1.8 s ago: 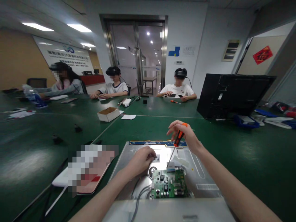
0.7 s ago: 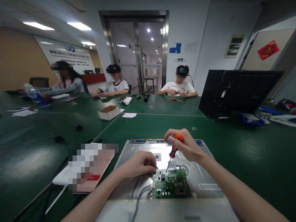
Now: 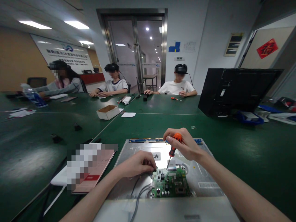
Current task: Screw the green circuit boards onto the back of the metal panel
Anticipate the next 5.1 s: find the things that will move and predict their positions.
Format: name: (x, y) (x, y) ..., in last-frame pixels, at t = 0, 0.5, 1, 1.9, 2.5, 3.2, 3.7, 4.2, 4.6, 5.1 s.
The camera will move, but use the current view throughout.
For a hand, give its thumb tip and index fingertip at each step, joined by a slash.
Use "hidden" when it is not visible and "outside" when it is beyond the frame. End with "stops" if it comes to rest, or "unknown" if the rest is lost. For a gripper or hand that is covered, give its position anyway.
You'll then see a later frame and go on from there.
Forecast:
orange and black screwdriver: (173, 150) (172, 151) (164, 143) (159, 147) (157, 150) (156, 153) stops
right hand: (164, 139)/(165, 145) (162, 140)/(165, 146) (160, 134)/(165, 139) (157, 147)/(158, 135) (156, 151)/(154, 136) (153, 156)/(149, 140) (154, 154)/(149, 140) (156, 154)/(148, 140) stops

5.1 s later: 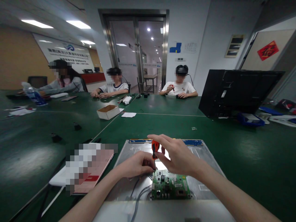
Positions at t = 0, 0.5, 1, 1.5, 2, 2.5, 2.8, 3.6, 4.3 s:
right hand: (157, 154)/(147, 139) (157, 153)/(149, 140) (158, 152)/(149, 139) (158, 152)/(150, 140) (158, 154)/(151, 142) (160, 154)/(149, 140) (156, 154)/(150, 144) stops

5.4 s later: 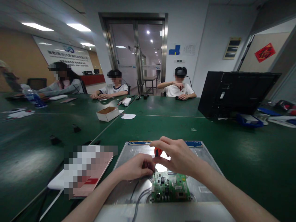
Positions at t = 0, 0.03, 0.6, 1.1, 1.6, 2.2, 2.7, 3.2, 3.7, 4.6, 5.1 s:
right hand: (154, 157)/(149, 147) (154, 158)/(148, 147) (157, 157)/(148, 145) (156, 158)/(147, 145) (155, 158)/(147, 146) (160, 157)/(149, 145) (160, 156)/(148, 144) (158, 157)/(148, 147) (158, 157)/(149, 147) (153, 160)/(156, 155) (155, 159)/(152, 152)

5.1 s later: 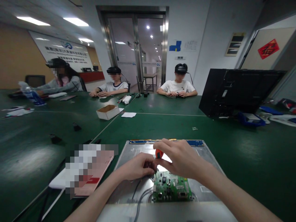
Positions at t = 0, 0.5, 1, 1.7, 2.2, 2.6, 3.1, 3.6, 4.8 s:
right hand: (156, 159)/(154, 152) (154, 158)/(154, 153) (156, 159)/(153, 151) (156, 162)/(154, 155) (153, 163)/(155, 156) (157, 160)/(153, 155) (160, 159)/(157, 157) (163, 159)/(157, 151) (153, 157)/(155, 152)

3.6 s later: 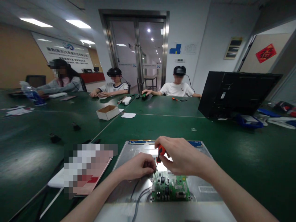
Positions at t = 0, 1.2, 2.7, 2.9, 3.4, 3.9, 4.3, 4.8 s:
right hand: (162, 158)/(156, 150) (153, 156)/(155, 151) (152, 155)/(155, 153) (156, 156)/(155, 152) (156, 158)/(156, 154) (157, 154)/(159, 150) (156, 153)/(162, 154) (153, 158)/(160, 154)

